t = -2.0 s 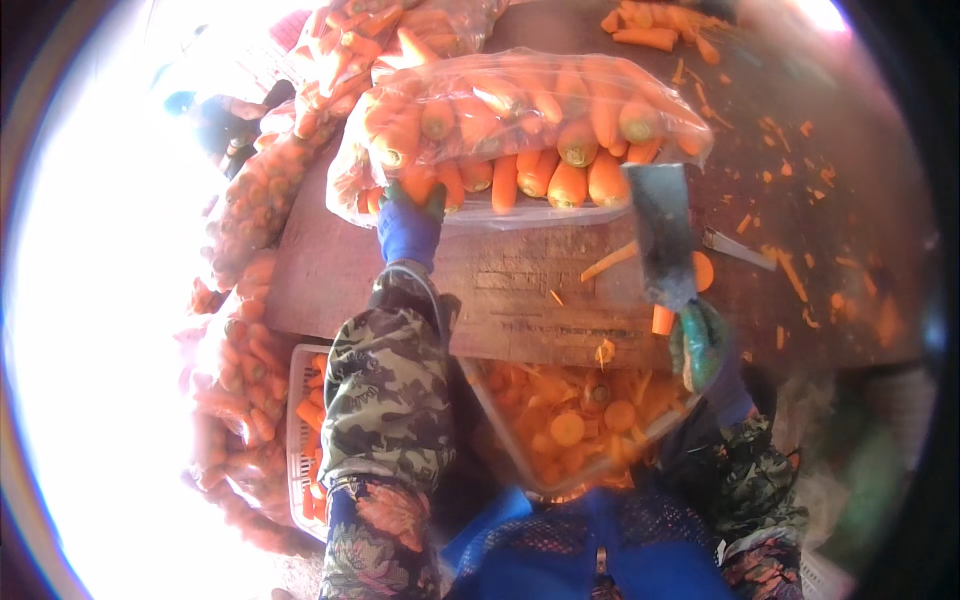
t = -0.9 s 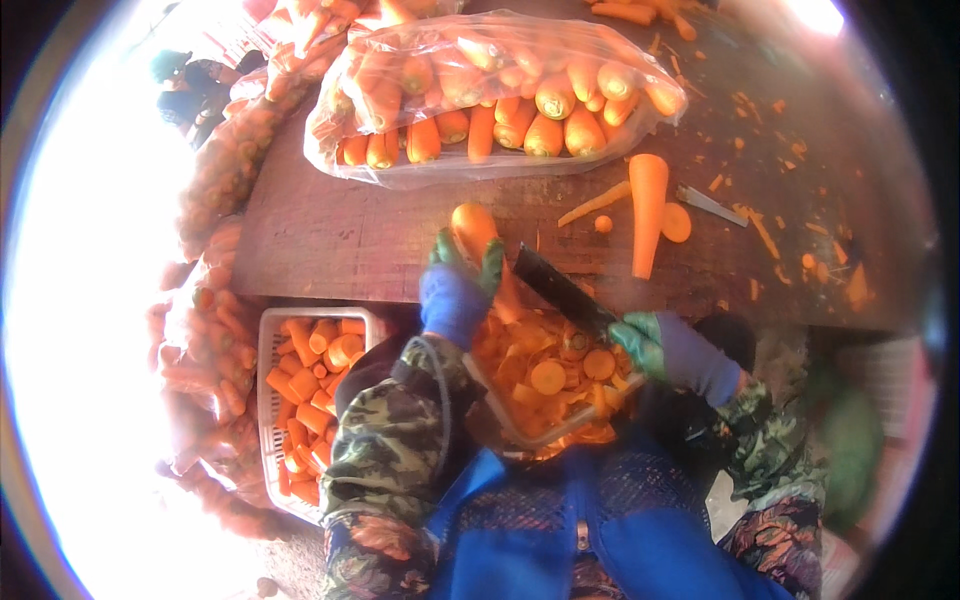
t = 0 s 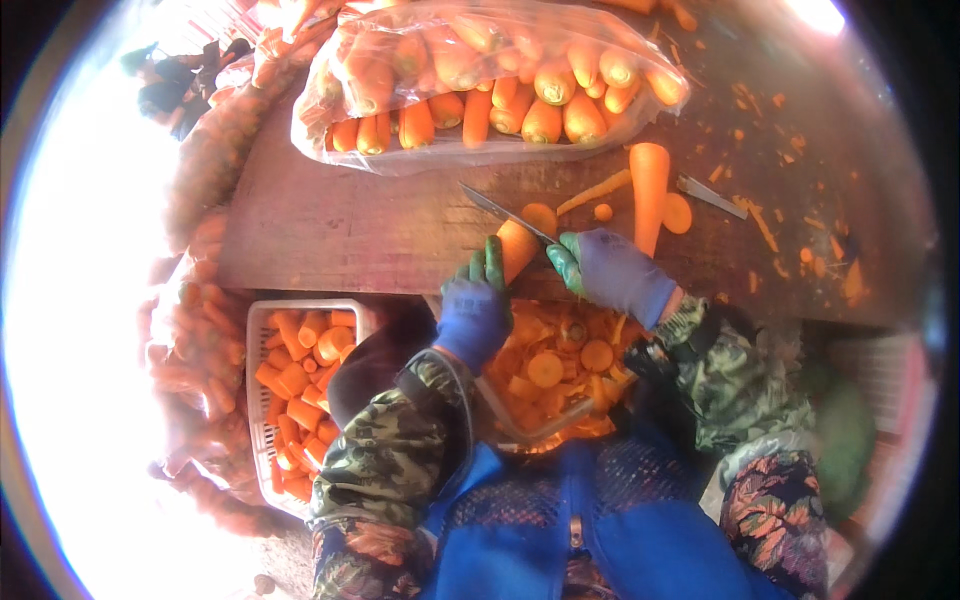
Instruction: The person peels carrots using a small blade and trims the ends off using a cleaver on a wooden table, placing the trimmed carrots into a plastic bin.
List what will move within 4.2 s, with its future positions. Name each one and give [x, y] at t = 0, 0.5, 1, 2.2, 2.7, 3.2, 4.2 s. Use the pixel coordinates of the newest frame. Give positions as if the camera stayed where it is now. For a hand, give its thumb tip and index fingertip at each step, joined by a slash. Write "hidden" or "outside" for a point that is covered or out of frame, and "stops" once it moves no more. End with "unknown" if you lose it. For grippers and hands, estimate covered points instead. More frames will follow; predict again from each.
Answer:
steel cleaver: [510, 217] [648, 173] [575, 216] [537, 234] [554, 232] [505, 216] [659, 163]
tapered carrot with a crack: [509, 255] [550, 203] [595, 194] stops
short carrot: hidden hidden [418, 112] [462, 242] [489, 257] [492, 258] hidden
left hand: [502, 296]/[489, 236] [537, 206]/[507, 175] [449, 126]/[410, 130] [438, 254]/[384, 225] [490, 286]/[463, 239] [493, 287]/[466, 239] [448, 50]/[459, 81]
right hand: [554, 252]/[572, 257] [674, 229]/[656, 242] [620, 277]/[606, 284] [590, 272]/[603, 287] [616, 287]/[622, 289] [554, 250]/[569, 260] [680, 229]/[664, 252]

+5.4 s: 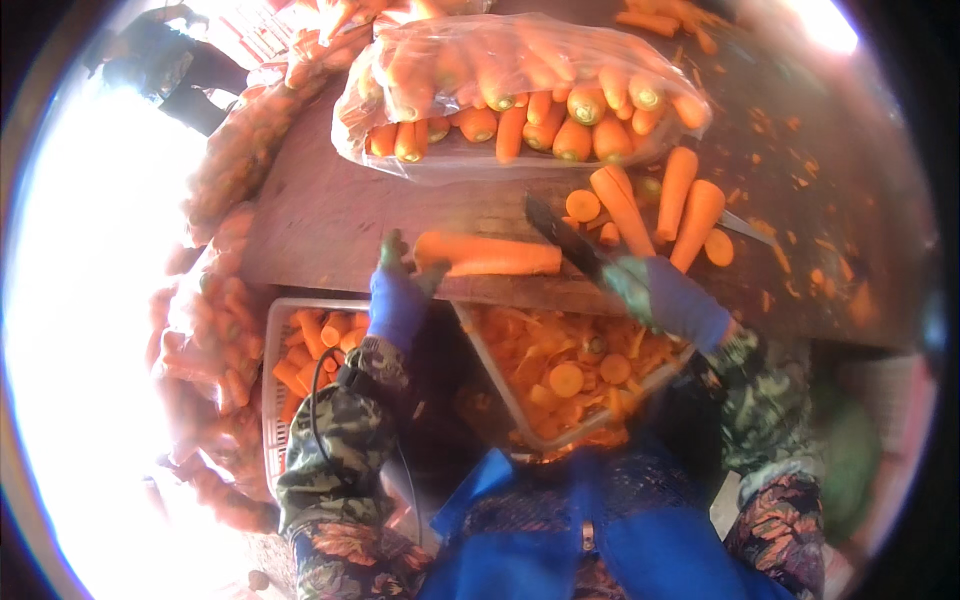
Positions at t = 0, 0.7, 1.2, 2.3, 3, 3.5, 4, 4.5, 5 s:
steel cleaver: [567, 240] [569, 247] [542, 227] [581, 267] [574, 257] [569, 340] [562, 334] [586, 218] [589, 320]
large split carrot: [487, 255] [521, 272] [527, 274] [544, 283] [541, 299] [548, 281] [553, 277] [562, 289] [558, 284]
left hand: [444, 256]/[402, 236] [519, 305]/[495, 245] [512, 306]/[501, 253] [564, 319]/[503, 274] [517, 289]/[554, 290] [524, 309]/[540, 289] [513, 306]/[539, 284] [535, 284]/[561, 276] [533, 304]/[560, 300]
right hand: [610, 279]/[619, 289] [636, 296]/[643, 297] [584, 262]/[596, 269] [632, 323]/[636, 321] [620, 315]/[625, 320] [652, 389]/[654, 347] [641, 385]/[644, 340] [641, 288]/[642, 277] [657, 378]/[664, 339]

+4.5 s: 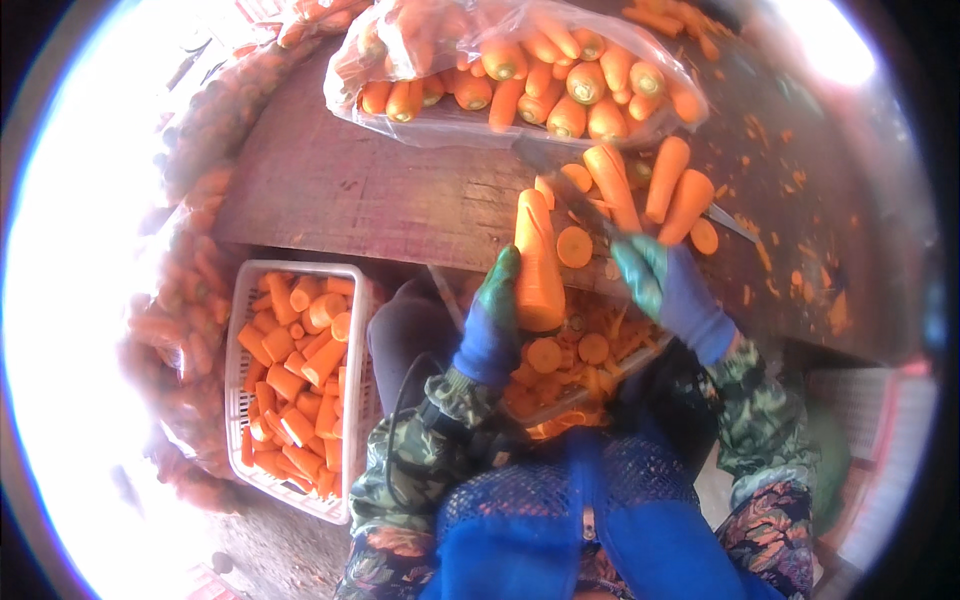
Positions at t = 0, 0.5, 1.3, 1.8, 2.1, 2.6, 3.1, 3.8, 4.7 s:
steel cleaver: [567, 190] [566, 292] [554, 251] [525, 206] [589, 188] [694, 176] [670, 179] [603, 186] [555, 243]
large split carrot: [537, 261] [533, 256] [530, 260] [543, 274] [511, 277] [642, 179] [646, 181] stops
slender carrot: hidden hidden hidden hidden hidden hidden [461, 75] [484, 205] [464, 210]
left hand: [511, 253]/[537, 248] [509, 273]/[535, 272] [547, 284]/[528, 268] [569, 301]/[539, 276] [497, 282]/[519, 280] [620, 177]/[587, 140] [485, 90]/[454, 91] [453, 262]/[414, 254] [472, 235]/[444, 219]
right hand: [619, 263]/[620, 253] [635, 354]/[642, 315] [620, 303]/[627, 282] [570, 250]/[579, 235] [622, 237]/[610, 251] [695, 239]/[677, 247] [675, 256]/[657, 255] [632, 249]/[614, 255] [609, 302]/[612, 307]

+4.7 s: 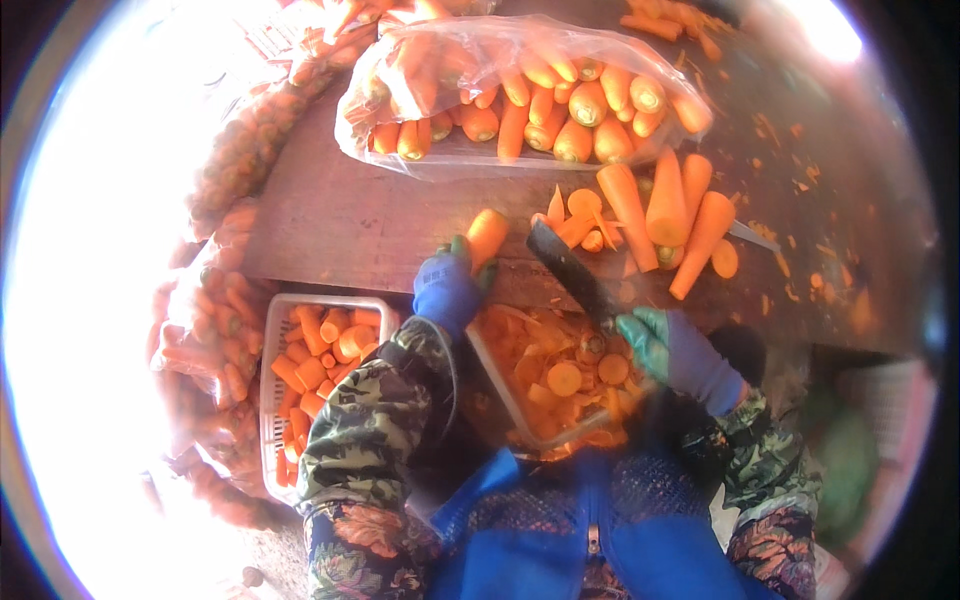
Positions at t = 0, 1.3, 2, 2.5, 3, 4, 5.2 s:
steel cleaver: [570, 273] [678, 173] [626, 194] [592, 211] [564, 240] [558, 222] [527, 237]
slender carrot: [478, 247] [621, 200] stops
long thick carrot: [478, 122] [478, 122] [497, 148] [475, 244] [484, 272] [460, 206] [487, 304]
left hand: [492, 267]/[465, 252] [535, 161]/[509, 143] [495, 174]/[482, 200] [448, 302]/[437, 289] [514, 282]/[492, 233] [483, 215]/[431, 169] [470, 322]/[487, 333]
right hand: [624, 328]/[628, 332] [697, 233]/[675, 239] [659, 259]/[643, 270] [631, 273]/[618, 286] [616, 307]/[615, 308] [591, 263]/[584, 281] [549, 274]/[561, 283]

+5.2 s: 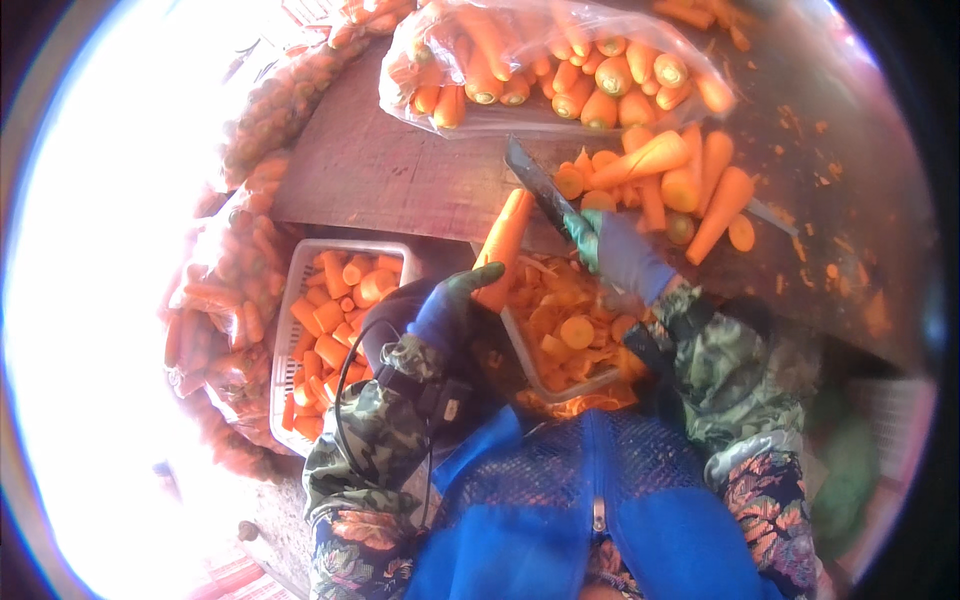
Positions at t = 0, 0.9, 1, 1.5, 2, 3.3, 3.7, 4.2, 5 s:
steel cleaver: [543, 190] [557, 247] [568, 265] [554, 269] [550, 169] [517, 226] [491, 181] [625, 137] [534, 228]
long thick carrot: [501, 250] [527, 220] [532, 216] [525, 216] [526, 230] [497, 246] [488, 249] [561, 131] [561, 131]
left hand: [484, 267]/[500, 280] [507, 216]/[536, 215] [515, 221]/[537, 214] [515, 229]/[532, 227] [497, 220]/[531, 227] [464, 235]/[505, 240] [460, 237]/[498, 242] [521, 128]/[493, 98] [443, 148]/[449, 160]
right hand: [562, 225]/[574, 237] [628, 305]/[632, 272] [642, 321]/[648, 283] [635, 323]/[643, 283] [586, 215]/[590, 225] [565, 265]/[577, 261] [519, 200]/[530, 213] [643, 200]/[630, 223] [573, 257]/[570, 280]

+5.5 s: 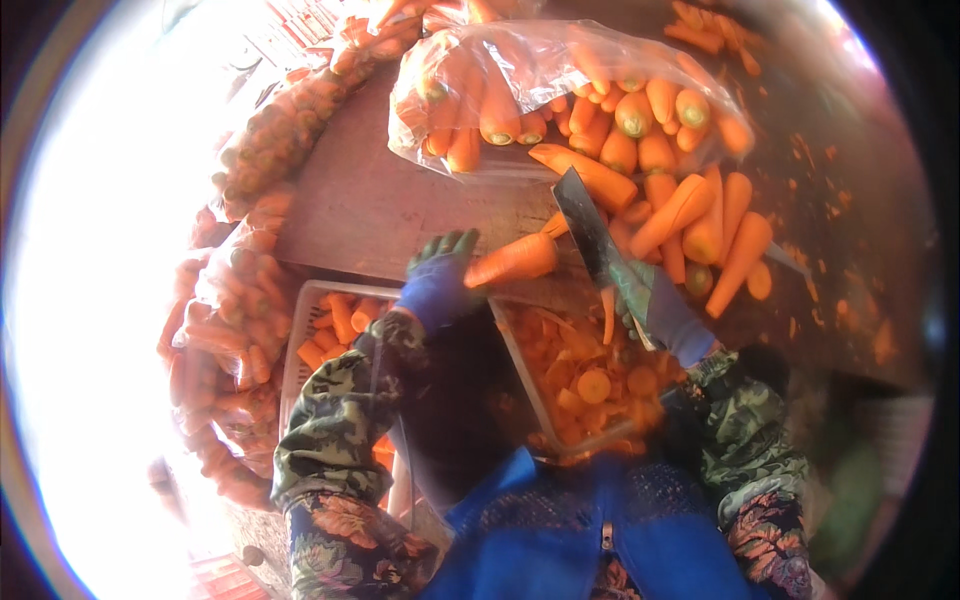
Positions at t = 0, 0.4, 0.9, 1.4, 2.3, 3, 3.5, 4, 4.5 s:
steel cleaver: [586, 228] [568, 243] [544, 238] [569, 222] [560, 233] [643, 208] [575, 244] [542, 209] [561, 242]
thick cracked carrot: [513, 261] [528, 268] [533, 271] [488, 214] [490, 285] [588, 156] stops
smooth tapered carrot: hidden hidden hidden hidden hidden [493, 112] [478, 206] [485, 273] [478, 270]
left hand: [485, 284]/[475, 231] [527, 294]/[511, 240] [547, 294]/[524, 243] [508, 235]/[467, 181] [476, 350]/[480, 319] [514, 143]/[481, 100] [493, 259]/[457, 222] [441, 325]/[444, 266] [446, 292]/[470, 303]
right hand: [617, 268]/[614, 284] [611, 304]/[614, 317] [590, 280]/[602, 287] [598, 265]/[596, 286] [589, 265]/[591, 286] [663, 275]/[649, 286] [619, 300]/[608, 320] [581, 258]/[591, 271] [597, 269]/[601, 293]

